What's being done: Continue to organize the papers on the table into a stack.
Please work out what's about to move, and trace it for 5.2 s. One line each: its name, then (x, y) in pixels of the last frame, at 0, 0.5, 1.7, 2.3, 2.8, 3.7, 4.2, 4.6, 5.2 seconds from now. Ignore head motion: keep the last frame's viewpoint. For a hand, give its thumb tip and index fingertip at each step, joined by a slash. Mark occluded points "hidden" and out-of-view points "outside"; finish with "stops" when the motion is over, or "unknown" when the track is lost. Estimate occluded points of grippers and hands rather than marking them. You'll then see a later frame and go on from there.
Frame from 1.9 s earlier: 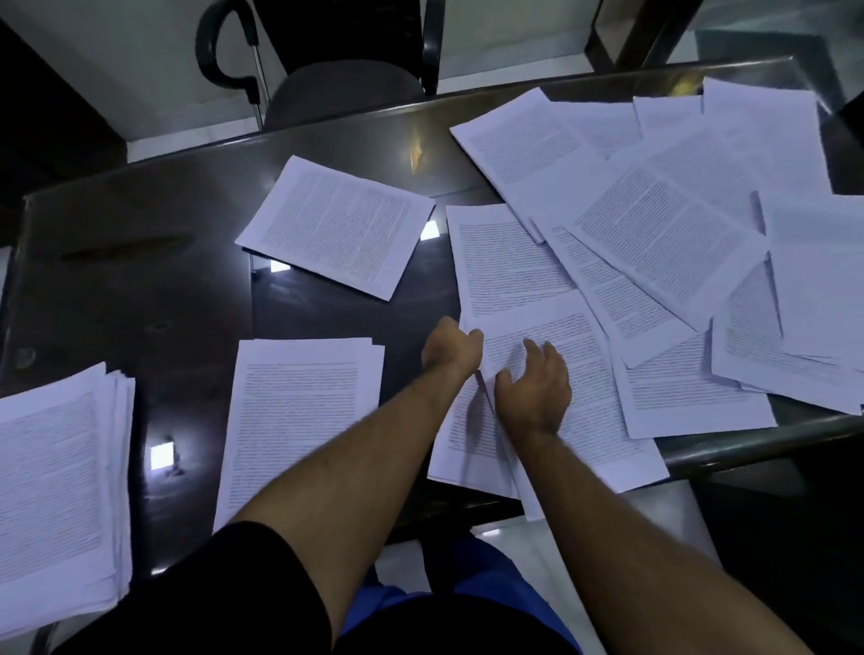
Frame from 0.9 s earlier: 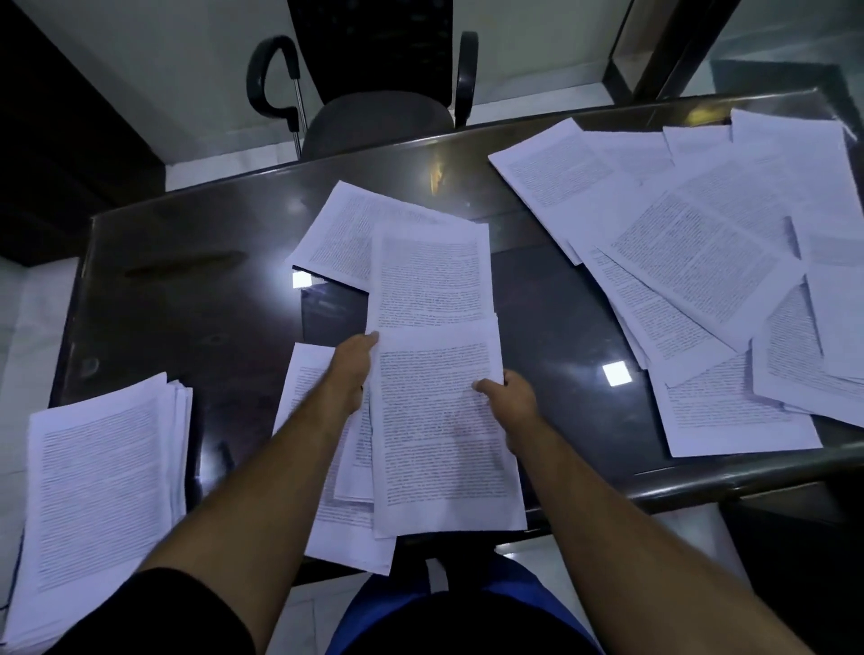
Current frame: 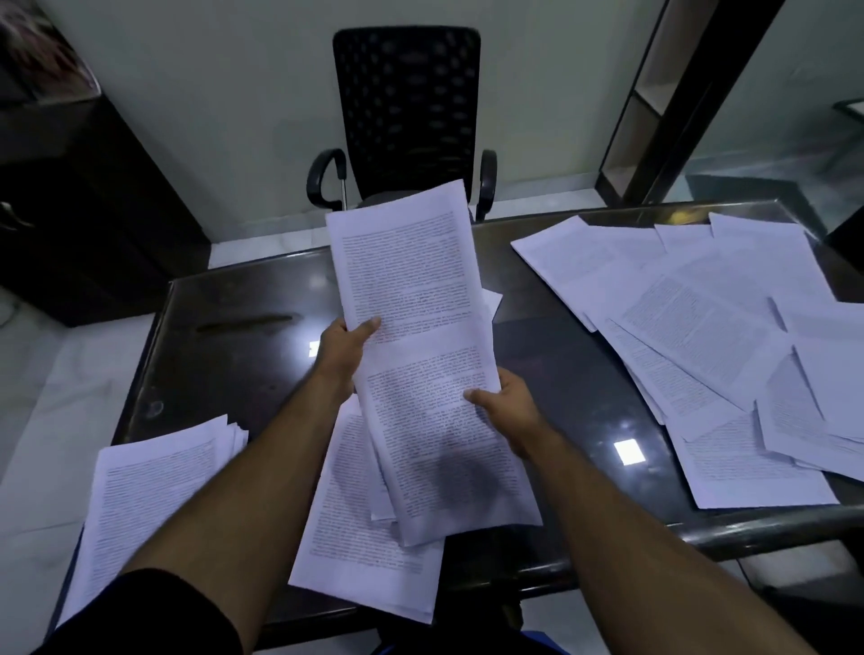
bunch of printed sheets: (425, 365) (414, 368) (359, 385) (210, 516) (184, 527) (150, 531) stops
thin stack of printed sheets: (354, 520) (354, 520) (354, 520) (354, 520) (354, 520) (354, 520) (377, 502) (462, 492) (464, 441)
left hand: (378, 319)/(377, 314) (337, 287)/(342, 290) (319, 360)/(308, 338) (133, 521)/(133, 504) (104, 529)/(95, 510) (168, 513)/(173, 502) (358, 480)/(340, 459) (426, 442)/(418, 440) (433, 377)/(436, 365)
right hand: (466, 394)/(464, 378) (463, 397)/(462, 381) (386, 346)/(380, 349) (231, 499)/(223, 476) (188, 520)/(201, 498) (215, 495)/(228, 483) (405, 471)/(443, 456) (495, 445)/(526, 430) (496, 436)/(499, 432)

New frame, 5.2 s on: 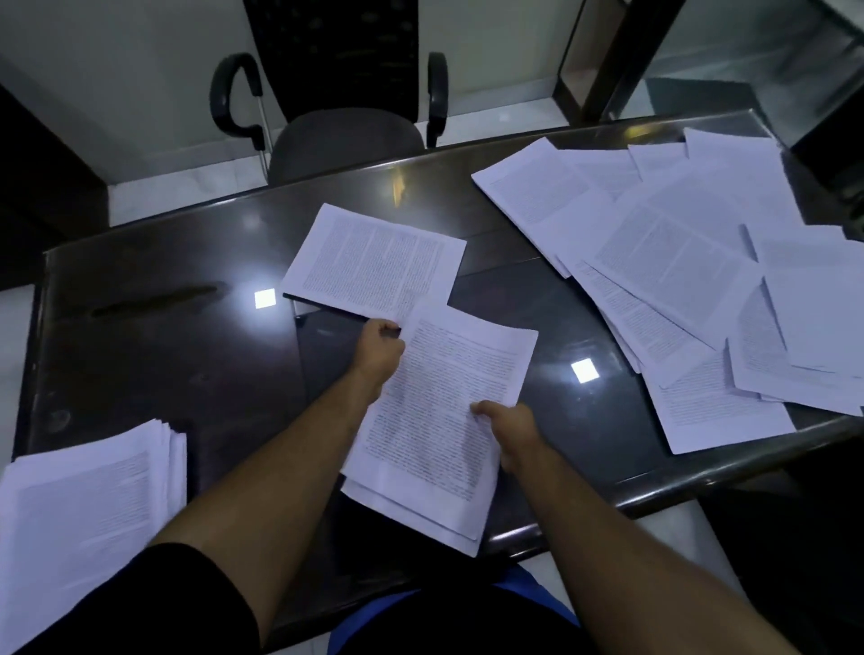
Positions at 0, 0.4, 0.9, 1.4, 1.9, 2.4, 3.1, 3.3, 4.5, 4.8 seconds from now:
thin stack of printed sheets: (439, 421) (472, 393) (448, 386) (407, 397) (405, 348) (428, 371) (417, 397) (422, 399) (207, 441) (194, 433)
printed paper set: (375, 266) (373, 269) (359, 313) (380, 367) (368, 315) (384, 348) (349, 385) (313, 381) (153, 424) (189, 426)
left hand: (397, 349)/(399, 334) (413, 326)/(388, 289) (378, 336)/(381, 330) (422, 395)/(426, 407) (307, 393)/(318, 402) (340, 442)/(307, 459) (290, 480)/(292, 483) (225, 498)/(224, 490) (110, 277)/(111, 272) (129, 306)/(121, 286)
right hand: (472, 409)/(475, 402) (516, 386)/(526, 381) (483, 383)/(494, 373) (426, 375)/(429, 375) (420, 360)/(427, 336) (449, 394)/(457, 365) (437, 388)/(443, 378) (446, 370)/(440, 362) (141, 367)/(173, 367) (177, 404)/(167, 391)

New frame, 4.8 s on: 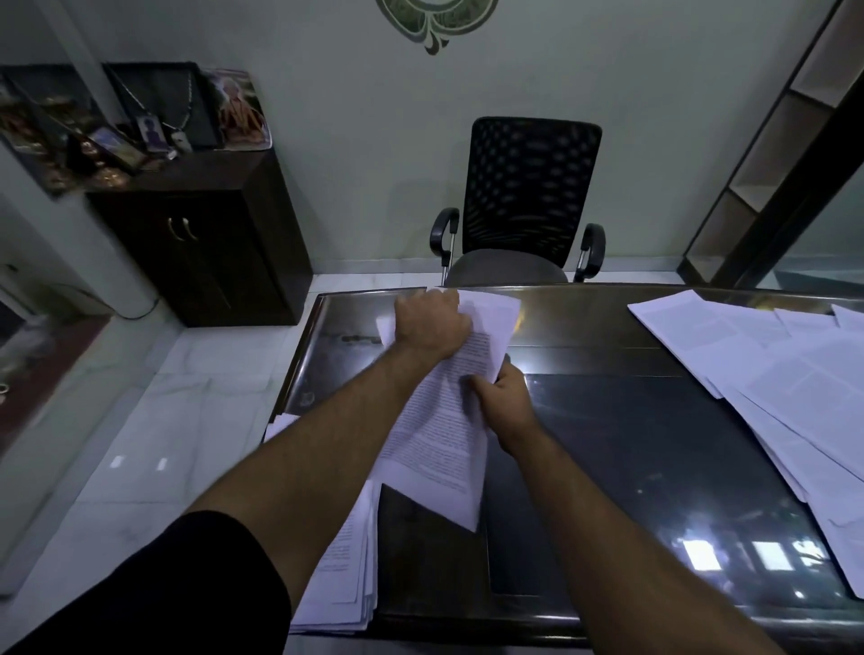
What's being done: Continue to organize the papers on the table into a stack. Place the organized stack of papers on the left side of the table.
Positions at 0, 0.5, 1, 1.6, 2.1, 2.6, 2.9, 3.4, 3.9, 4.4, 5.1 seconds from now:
thin stack of printed sheets: (452, 405) (512, 358) (499, 317) (374, 412) (324, 508) (306, 509) stops
printed paper set: (439, 405) (512, 358) (499, 317) (374, 412) (324, 508) (306, 509) stops
left hand: (457, 313)/(447, 304) (423, 385)/(426, 427) (425, 375)/(446, 389) (323, 413)/(331, 413) (275, 515)/(253, 500) (507, 465)/(507, 460) (730, 466)/(733, 466) outside outside outside outside
right hand: (467, 375)/(468, 363) (523, 335)/(518, 329) (523, 351)/(530, 337) (387, 414)/(386, 396) (359, 493)/(373, 479) (534, 458)/(533, 456) (771, 462)/(766, 460) outside outside outside outside

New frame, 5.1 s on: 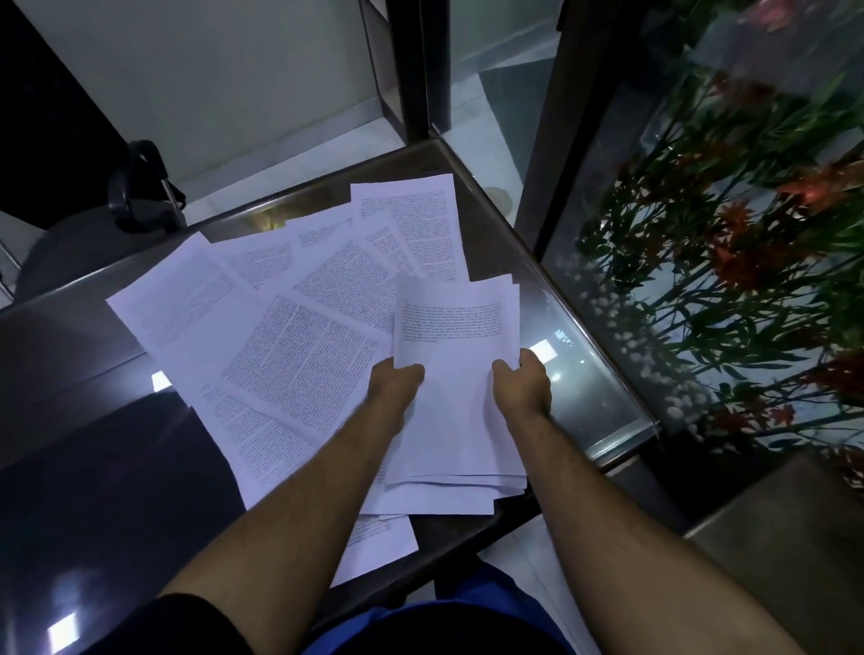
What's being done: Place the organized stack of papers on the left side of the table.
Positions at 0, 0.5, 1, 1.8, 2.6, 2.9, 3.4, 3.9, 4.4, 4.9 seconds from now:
sheets with a short paragraph: (456, 378) (392, 351) (312, 351) (359, 352) (281, 442) (83, 515) outside outside outside outside
densely printed sheet: (304, 367) (304, 367) (304, 367) (274, 350) (170, 414) (93, 473) outside outside outside outside
left hand: (420, 377)/(415, 365) (355, 351)/(349, 353) (282, 379)/(272, 389) (298, 382)/(260, 394) (111, 375)/(116, 392) (58, 462)/(69, 448) outside outside outside outside
right hand: (501, 364)/(505, 362) (429, 341)/(439, 333) (360, 322)/(368, 309) (406, 334)/(415, 328) (318, 398)/(321, 389) (158, 485)/(166, 489) outside outside outside outside

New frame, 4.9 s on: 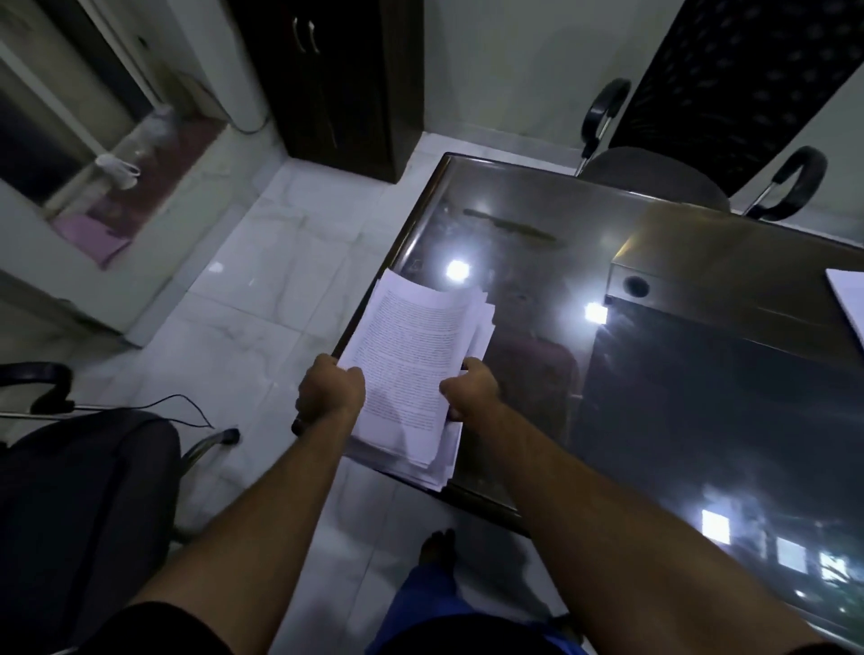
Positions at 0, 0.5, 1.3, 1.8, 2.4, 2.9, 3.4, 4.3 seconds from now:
sheets with a short paragraph: (409, 371) (431, 389) hidden hidden hidden hidden hidden hidden
left hand: (352, 373)/(336, 372) (558, 392)/(552, 381) outside outside outside outside outside (843, 403)/(822, 391)
right hand: (439, 388)/(447, 372) (594, 386)/(598, 375) outside outside outside outside outside outside

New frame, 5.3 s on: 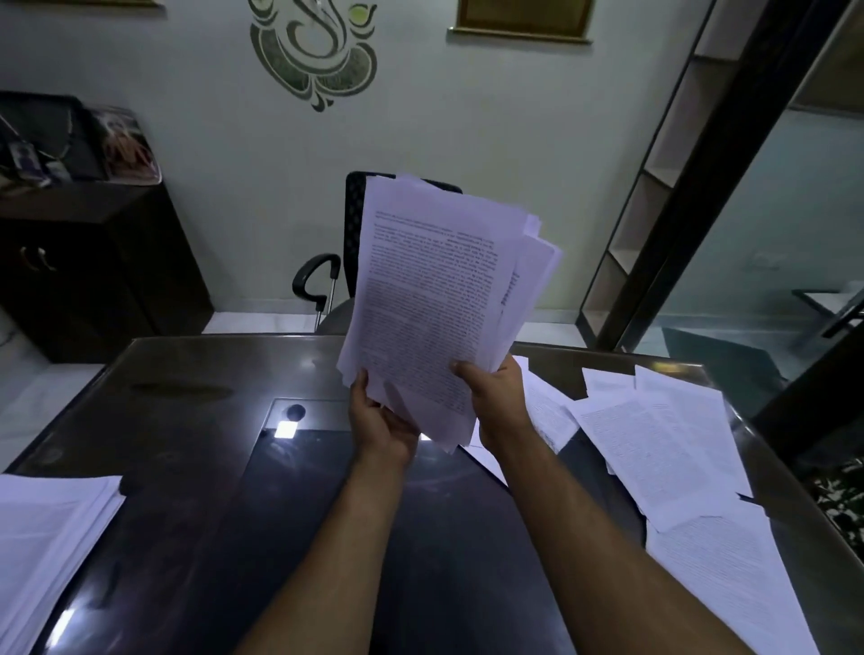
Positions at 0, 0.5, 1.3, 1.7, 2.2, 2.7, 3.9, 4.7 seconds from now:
bundle of printed pages: (443, 304) (456, 287) (426, 340) (311, 341) (188, 403) (108, 494) outside outside
left hand: (369, 367)/(396, 360) (391, 351)/(408, 340) (347, 420)/(358, 405) (255, 416)/(250, 394) (128, 418)/(131, 417) (73, 440)/(98, 432) outside (219, 575)/(229, 563)
right hand: (446, 361)/(462, 342) (468, 356)/(471, 331) (441, 419)/(449, 387) (332, 409)/(345, 382) (239, 452)/(284, 439) (200, 428)/(233, 387) (4, 583)/(29, 564) (246, 564)/(242, 561)

